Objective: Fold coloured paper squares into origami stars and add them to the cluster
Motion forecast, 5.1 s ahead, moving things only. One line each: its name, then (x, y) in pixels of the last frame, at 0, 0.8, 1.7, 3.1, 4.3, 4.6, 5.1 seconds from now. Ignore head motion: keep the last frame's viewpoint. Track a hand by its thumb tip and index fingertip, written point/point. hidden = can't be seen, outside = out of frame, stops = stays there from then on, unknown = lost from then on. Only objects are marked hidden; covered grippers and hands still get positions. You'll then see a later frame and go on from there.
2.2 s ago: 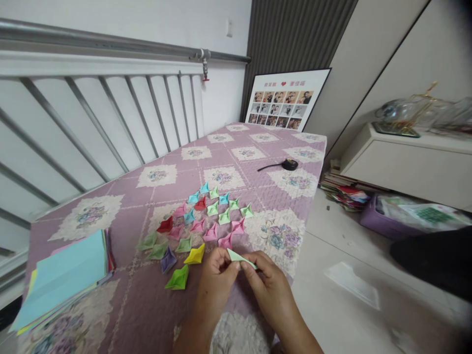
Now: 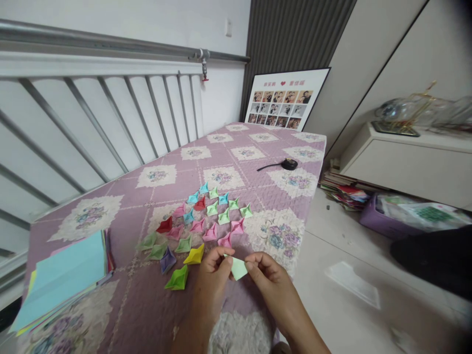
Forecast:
pale green origami star: (238, 267) (240, 267) (245, 270) (248, 272) (246, 263) stops
left hand: (231, 255)/(232, 252) (233, 255)/(233, 253) (244, 269)/(243, 261) (243, 272)/(241, 264) (240, 262)/(245, 257) (245, 264)/(244, 270) (242, 266)/(242, 272)
right hand: (246, 259)/(246, 266) (247, 263)/(246, 260) (249, 262)/(247, 270) (250, 263)/(254, 271) (245, 272)/(244, 282) (245, 269)/(248, 278) (248, 262)/(246, 262)

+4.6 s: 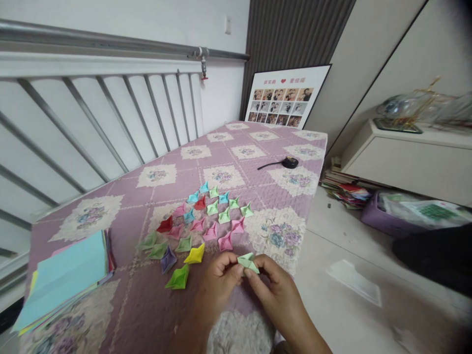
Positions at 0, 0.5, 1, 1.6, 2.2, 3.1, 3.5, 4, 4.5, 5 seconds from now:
left hand: (246, 263)/(245, 269) (243, 266)/(243, 271) (247, 272)/(246, 281) (245, 274)/(240, 281) (241, 269)/(239, 275) stops
right hand: (245, 268)/(248, 277) (248, 261)/(247, 261) (253, 258)/(252, 261) (255, 257)/(255, 269) (250, 257)/(250, 268) (255, 256)/(255, 262) (250, 261)/(251, 261) (249, 263)/(248, 255) (249, 264)/(246, 252) (250, 265)/(249, 272)

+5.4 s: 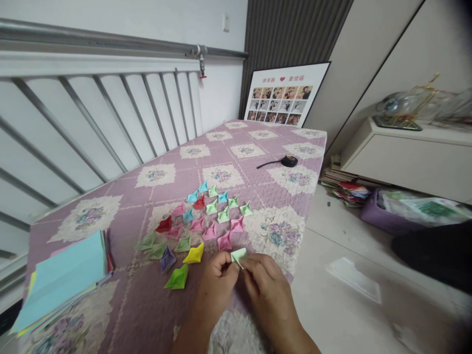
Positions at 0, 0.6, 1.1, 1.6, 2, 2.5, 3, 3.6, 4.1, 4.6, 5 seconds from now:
pale green origami star: (238, 256) (235, 251) (239, 254) (241, 256) (241, 257) (240, 257) (238, 259) (243, 260) (242, 260) (241, 263) (238, 272)
left hand: (237, 264)/(234, 272) (232, 256)/(235, 265) (239, 262)/(240, 268) (240, 262)/(243, 265) (240, 265)/(240, 272) (240, 265)/(240, 272) (240, 266)/(243, 271) (241, 267)/(247, 275) (241, 266)/(238, 266) (237, 264)/(240, 259) (235, 261)/(236, 269)
right hand: (246, 267)/(238, 263) (242, 267)/(232, 256) (250, 257)/(252, 242) (243, 259)/(242, 264) (244, 259)/(241, 267) (249, 262)/(244, 256) (246, 262)/(239, 260) (248, 262)/(242, 264) (246, 262)/(243, 271) (244, 264)/(247, 278) (241, 266)/(243, 279)

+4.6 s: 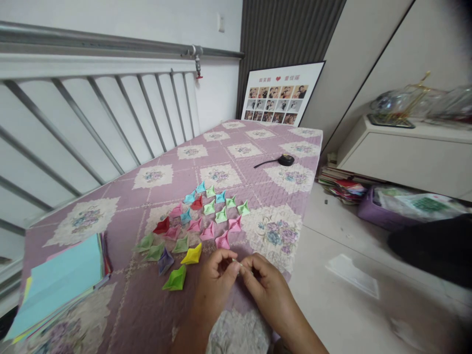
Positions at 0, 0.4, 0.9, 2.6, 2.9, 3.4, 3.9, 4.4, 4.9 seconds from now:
left hand: (235, 263)/(237, 258) (232, 261)/(233, 268) (231, 258)/(230, 268) (233, 257)/(235, 256) (237, 264)/(240, 264) (231, 259)/(233, 261) (228, 256)/(231, 258) (231, 258)/(233, 260) (232, 259)/(231, 258)
right hand: (241, 263)/(245, 277) (238, 265)/(240, 278) (237, 265)/(245, 281) (244, 263)/(245, 272) (245, 264)/(244, 271) (254, 257)/(255, 261) (251, 258)/(252, 266) (249, 260)/(251, 268) (253, 257)/(254, 261)

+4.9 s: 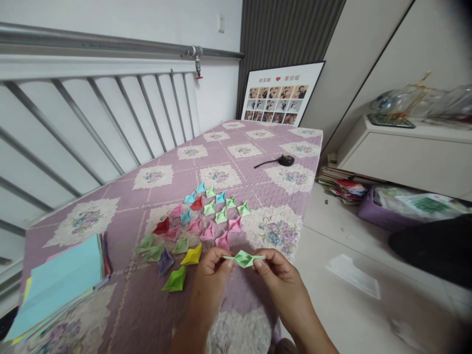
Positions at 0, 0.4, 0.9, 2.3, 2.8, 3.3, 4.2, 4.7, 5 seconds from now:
pale green origami star: (243, 259) (242, 259) (247, 266) (251, 271) (250, 266) (206, 270) stops
left hand: (232, 259)/(230, 259) (227, 257)/(226, 259) (235, 269)/(240, 267) (243, 287)/(252, 288) (237, 274)/(246, 279) (199, 294)/(207, 298) (181, 290)/(180, 278) (160, 293)/(162, 278) (161, 292)/(169, 281)
right hand: (253, 257)/(254, 261) (251, 258)/(252, 263) (255, 263)/(256, 266) (261, 268)/(253, 271) (262, 251)/(257, 246) (250, 251)/(246, 247) (244, 254)/(240, 251) (236, 257)/(234, 253) (233, 258)/(230, 255)

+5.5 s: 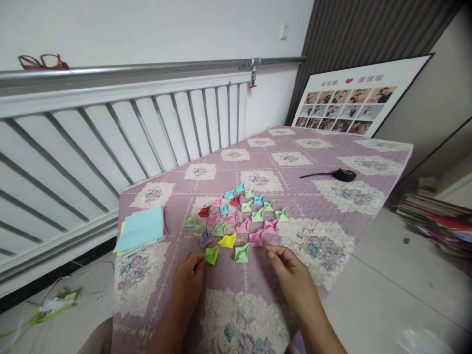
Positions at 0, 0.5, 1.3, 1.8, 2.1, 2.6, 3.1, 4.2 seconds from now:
left hand: (201, 259)/(208, 259) (201, 246)/(197, 243) (198, 245)/(201, 243) (194, 245)/(199, 244) (193, 246)/(199, 245) (191, 247)/(197, 245) (200, 260)/(198, 252) (200, 263)/(207, 264)

